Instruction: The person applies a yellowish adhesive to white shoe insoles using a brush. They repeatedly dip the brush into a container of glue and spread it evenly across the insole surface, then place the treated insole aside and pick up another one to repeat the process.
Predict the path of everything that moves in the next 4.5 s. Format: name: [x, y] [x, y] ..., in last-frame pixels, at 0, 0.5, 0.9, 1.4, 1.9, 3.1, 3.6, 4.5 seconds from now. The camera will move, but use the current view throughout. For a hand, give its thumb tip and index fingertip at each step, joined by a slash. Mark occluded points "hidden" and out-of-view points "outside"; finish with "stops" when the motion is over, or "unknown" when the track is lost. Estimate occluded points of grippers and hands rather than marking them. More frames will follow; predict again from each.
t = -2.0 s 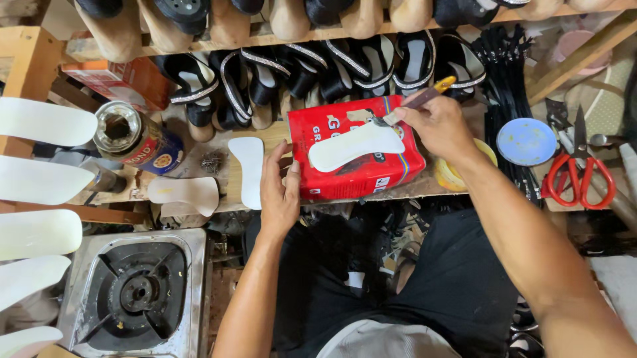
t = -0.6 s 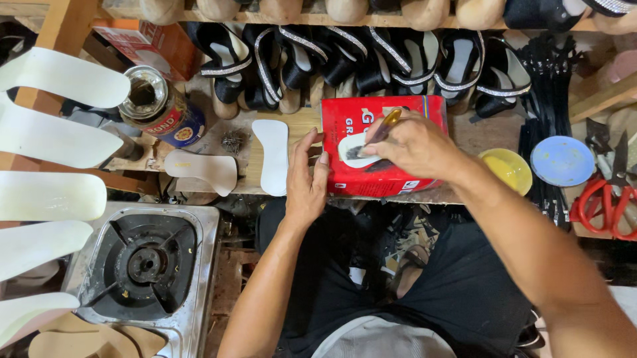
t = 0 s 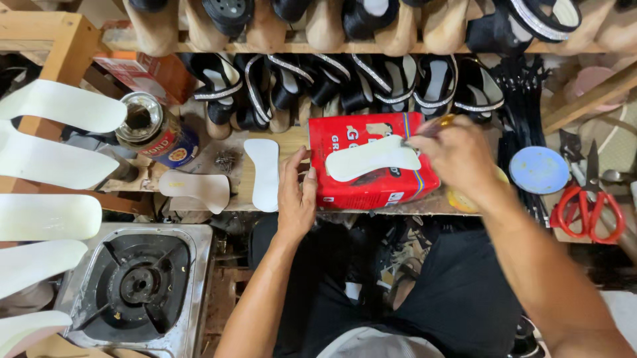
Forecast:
glue brush with purple and yellow handle: [428, 130] [516, 149] [536, 180] [532, 187] [402, 153] [420, 140] [426, 123] [428, 146]
right hand: [407, 145]/[416, 143] [492, 157]/[496, 154] [511, 182]/[519, 179] [509, 199]/[506, 193] [382, 158]/[386, 155] [406, 151]/[413, 147] [409, 130]/[420, 128] [421, 162]/[433, 156]

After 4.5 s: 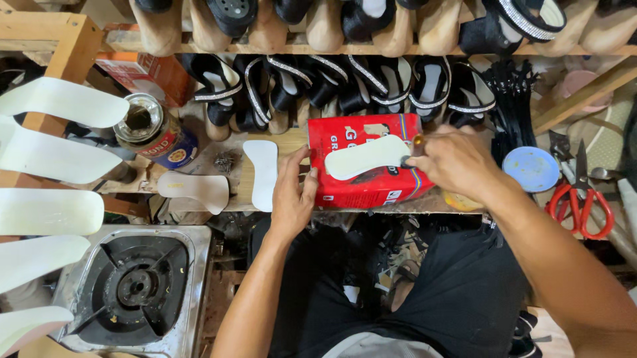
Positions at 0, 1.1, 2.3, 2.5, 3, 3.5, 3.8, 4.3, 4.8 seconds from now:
glue brush with purple and yellow handle: [416, 148] [424, 150] [418, 153] [427, 141] [369, 142] [425, 117] [456, 113] [374, 156] [400, 158]
white shoe insole: [366, 157] [376, 155] [373, 155] [376, 157] [348, 157] [366, 159] [374, 157] [356, 165] [362, 160]
white shoe insole: hidden hidden hidden hidden hidden [394, 137] [428, 123] [413, 149] hidden
left hand: [313, 170]/[307, 146] [351, 147]/[339, 153] [332, 160]/[339, 142] [333, 159]/[341, 142] [337, 159]/[337, 135] [336, 175]/[344, 161] [339, 150]/[338, 140] [343, 158]/[331, 136] [336, 165]/[327, 129]
right hand: [410, 163]/[421, 157] [415, 165]/[418, 158] [409, 163]/[415, 160] [419, 155]/[434, 153] [354, 159]/[360, 129] [405, 131]/[419, 96] [428, 129]/[451, 97] [366, 175]/[367, 141] [392, 168]/[393, 139]

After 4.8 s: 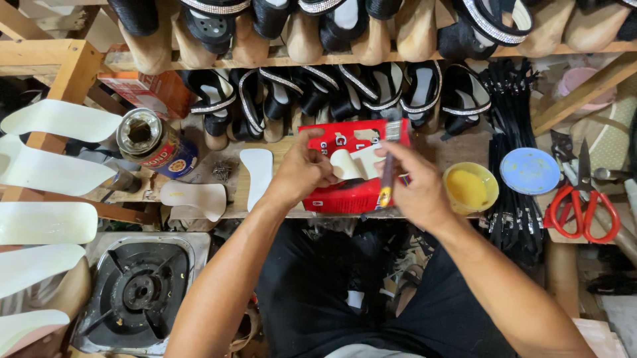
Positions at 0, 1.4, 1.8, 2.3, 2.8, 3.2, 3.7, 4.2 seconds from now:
glue brush with purple and yellow handle: [390, 161] [508, 179] [520, 197] [390, 149] [402, 136] [400, 140] [406, 176] [394, 183]
white shoe insole: [356, 163] [340, 164] [342, 162] [335, 160] [340, 162] [341, 162] [351, 175] [370, 209]
left hand: [329, 170]/[321, 134] [296, 166]/[299, 140] [298, 161]/[303, 142] [292, 158]/[294, 137] [292, 160]/[294, 139] [295, 159]/[296, 137] [336, 187]/[322, 161] [328, 235]/[314, 183]
right hand: [383, 171]/[383, 142] [490, 184]/[493, 181] [504, 207]/[507, 201] [379, 161]/[380, 157] [394, 150]/[398, 152] [392, 152]/[400, 150] [393, 195]/[417, 145] [383, 217]/[401, 151]

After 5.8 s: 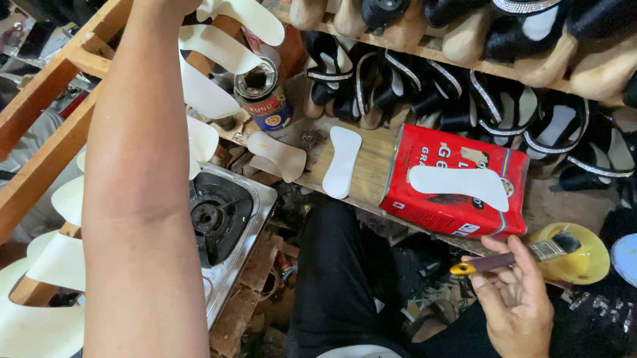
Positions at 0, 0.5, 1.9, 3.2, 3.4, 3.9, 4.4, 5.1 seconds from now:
glue brush with purple and yellow handle: [513, 257] [526, 285] [597, 226] [457, 173] [484, 180] outside outside [552, 173]
right hand: [477, 280]/[513, 238] [501, 279]/[508, 256] [582, 229]/[578, 224] [452, 190]/[466, 185] [478, 194]/[500, 194] [612, 248]/[619, 248] [621, 272]/[626, 269] [531, 175]/[527, 174]

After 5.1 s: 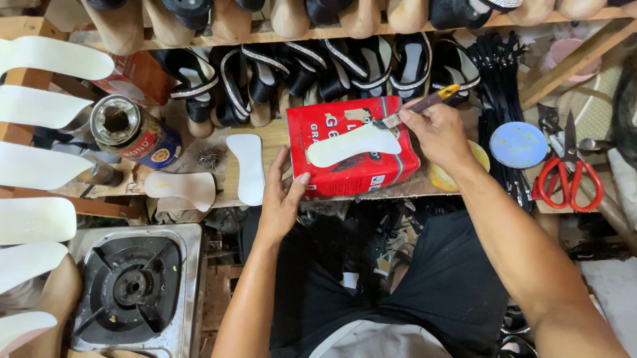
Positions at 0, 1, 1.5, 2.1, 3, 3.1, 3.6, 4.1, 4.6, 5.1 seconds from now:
glue brush with purple and yellow handle: [418, 106] [376, 131] [353, 139] [430, 103] [414, 106] [417, 106] [480, 106] [415, 112] [491, 136] [506, 161]
white shoe insole: [353, 145] [353, 145] [353, 145] [353, 145] [364, 143] [364, 145] [367, 142] [343, 144] stops
left hand: [306, 175]/[284, 147] [310, 177]/[288, 149] [310, 176]/[288, 149] [309, 174]/[286, 146] [342, 148]/[344, 114] [339, 150]/[350, 113] [335, 148]/[348, 106] [305, 143]/[308, 111] stops
right hand: [404, 114]/[402, 114] [371, 134]/[369, 135] [347, 147]/[347, 144] [418, 113]/[417, 111] [406, 112]/[399, 111] [408, 112]/[402, 109] [460, 111]/[459, 105] [398, 122]/[397, 118] [471, 142]/[477, 138] [492, 167]/[496, 165]

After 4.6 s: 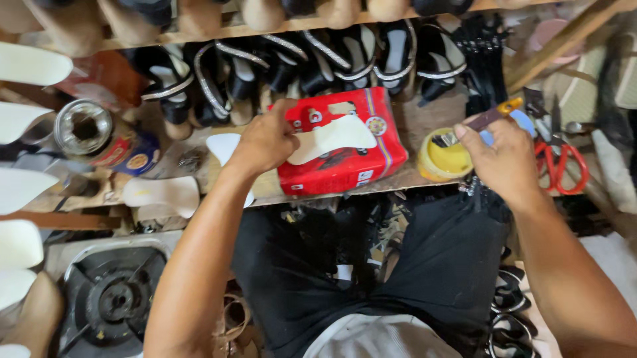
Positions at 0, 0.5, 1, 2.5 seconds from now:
glue brush with purple and yellow handle: [478, 123] [493, 148] [385, 100] [351, 108]
white shoe insole: [328, 139] [333, 138] [325, 142] [315, 146]
right hand: [458, 131]/[464, 126] [479, 155]/[483, 152] [374, 111]/[373, 106] [345, 121]/[349, 116]

